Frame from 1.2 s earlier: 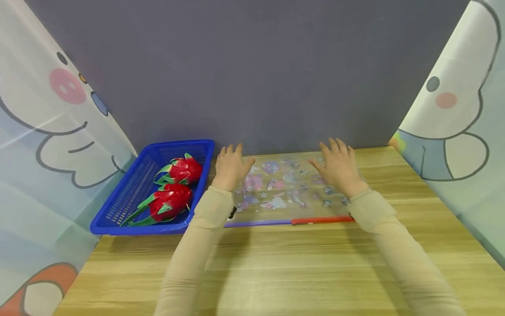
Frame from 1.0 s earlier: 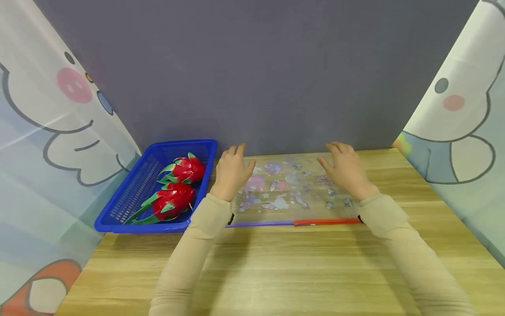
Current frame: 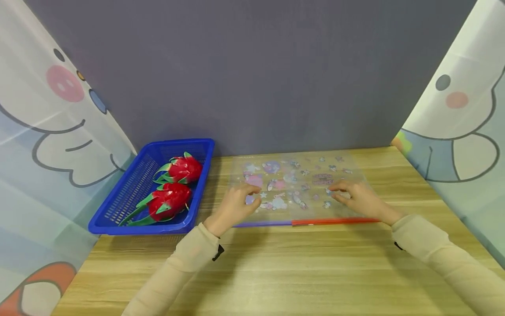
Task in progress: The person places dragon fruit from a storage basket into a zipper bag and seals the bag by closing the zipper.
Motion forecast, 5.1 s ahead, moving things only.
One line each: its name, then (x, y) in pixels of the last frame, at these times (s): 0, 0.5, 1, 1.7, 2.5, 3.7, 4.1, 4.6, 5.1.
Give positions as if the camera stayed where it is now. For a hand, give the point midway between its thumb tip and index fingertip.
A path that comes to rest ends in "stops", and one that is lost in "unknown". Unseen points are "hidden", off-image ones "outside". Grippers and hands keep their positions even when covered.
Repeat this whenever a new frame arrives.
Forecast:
clear bag with red zipper: (325, 185) (325, 185) (325, 185) (323, 185) (325, 185) (323, 187) (320, 193) (313, 193) (311, 194)
left hand: (260, 196) (263, 208) (263, 212) (261, 217) (264, 220) (273, 212) (281, 201) (285, 193) (281, 192)
right hand: (334, 195) (330, 219) (330, 227) (329, 226) (328, 222) (312, 202) (299, 197) (287, 197) (284, 196)

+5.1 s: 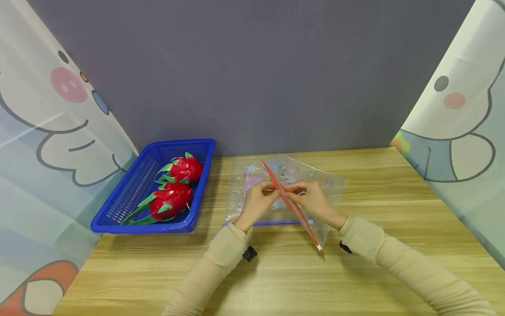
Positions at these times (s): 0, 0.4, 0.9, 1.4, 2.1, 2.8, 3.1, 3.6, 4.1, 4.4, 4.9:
clear bag with red zipper: (309, 189) (308, 188) (304, 187) (297, 185) (292, 186) (288, 187) (295, 183) (295, 178) (294, 183) (299, 184) (302, 185)
left hand: (281, 191) (278, 187) (271, 182) (259, 179) (261, 185) (255, 185) (254, 183) (253, 180) (258, 186) (263, 188) (265, 191)
right hand: (284, 195) (286, 193) (289, 203) (298, 190) (309, 175) (311, 180) (324, 173) (330, 167) (319, 168) (317, 167) (315, 169)

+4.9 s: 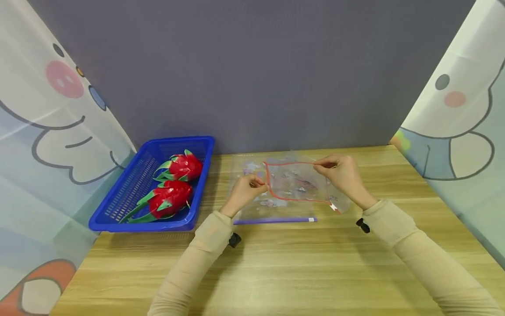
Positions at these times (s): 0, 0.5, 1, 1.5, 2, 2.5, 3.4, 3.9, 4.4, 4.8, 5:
left hand: (266, 189) (260, 200) (249, 202) (201, 192) (166, 192) (166, 195) (169, 197) (168, 197) (167, 197) (164, 197) (162, 197)

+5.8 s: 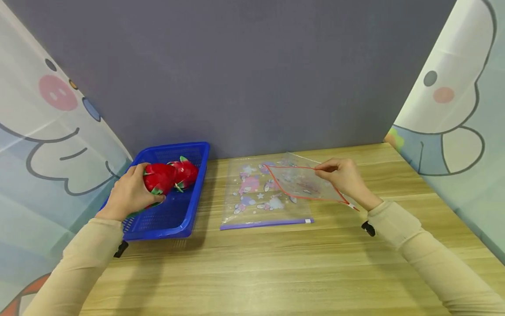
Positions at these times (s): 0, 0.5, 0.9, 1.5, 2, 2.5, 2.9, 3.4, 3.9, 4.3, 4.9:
clear bag with red zipper: (309, 183) (309, 182) (309, 182) (307, 182) (304, 182) (308, 184) (310, 184) (313, 187) (315, 186) (320, 186) (324, 185)
red dragon fruit: (156, 180) (164, 167) (176, 162) (207, 168) (235, 178) (255, 182) (268, 184) (278, 181) (283, 184) (286, 192) (290, 192)
left hand: (150, 182) (155, 168) (168, 163) (203, 170) (232, 180) (254, 184) (267, 187) (278, 183) (281, 186) (284, 195) (287, 196)
right hand: (318, 173) (318, 172) (317, 172) (315, 172) (312, 174) (308, 175) (307, 176) (304, 177) (306, 175) (305, 173) (299, 172)

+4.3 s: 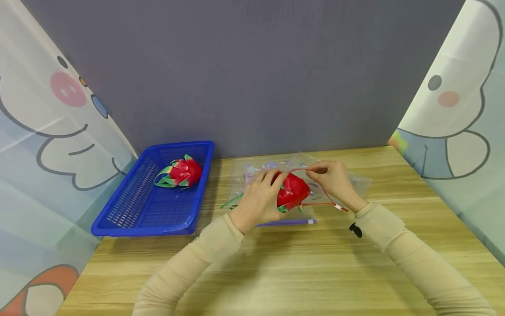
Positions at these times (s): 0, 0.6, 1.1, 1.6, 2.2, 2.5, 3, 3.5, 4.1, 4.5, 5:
clear bag with red zipper: (324, 186) (327, 185) (331, 181) (331, 180) (332, 178) (342, 172) (334, 177) (333, 180) (328, 179) (328, 186) (312, 181)
red dragon fruit: (290, 191) (293, 192) (292, 188) (298, 186) (298, 184) (296, 179) (291, 169) (299, 179) (305, 183) (307, 185) (301, 182)
left hand: (288, 194) (290, 195) (292, 190) (296, 190) (297, 187) (298, 180) (291, 171) (302, 183) (304, 186) (306, 185) (301, 182)
right hand: (308, 173) (302, 172) (299, 172) (303, 165) (301, 164) (301, 164) (308, 160) (304, 160) (304, 159) (307, 158) (314, 151)

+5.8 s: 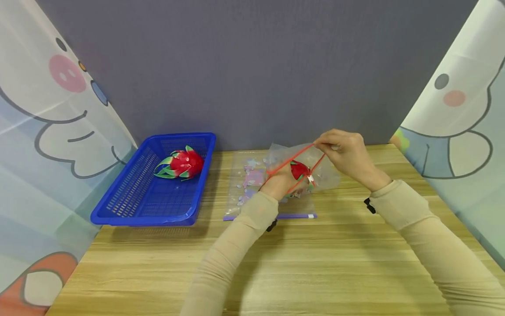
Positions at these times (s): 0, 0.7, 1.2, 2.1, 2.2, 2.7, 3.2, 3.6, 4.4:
clear bag with red zipper: (306, 172) (305, 178) (304, 181) (300, 184) (299, 183) (299, 176) (298, 170) (298, 167) hidden
red dragon fruit: (298, 173) (297, 179) (295, 185) (294, 187) (295, 186) (296, 175) (294, 173) (295, 170) hidden
left hand: (301, 173) (299, 174) (286, 193) (273, 194) (273, 190) (269, 167) (266, 157) (266, 153) unknown
right hand: (318, 145) (310, 153) (307, 154) (307, 154) (308, 153) (317, 152) (333, 169) (341, 170) unknown

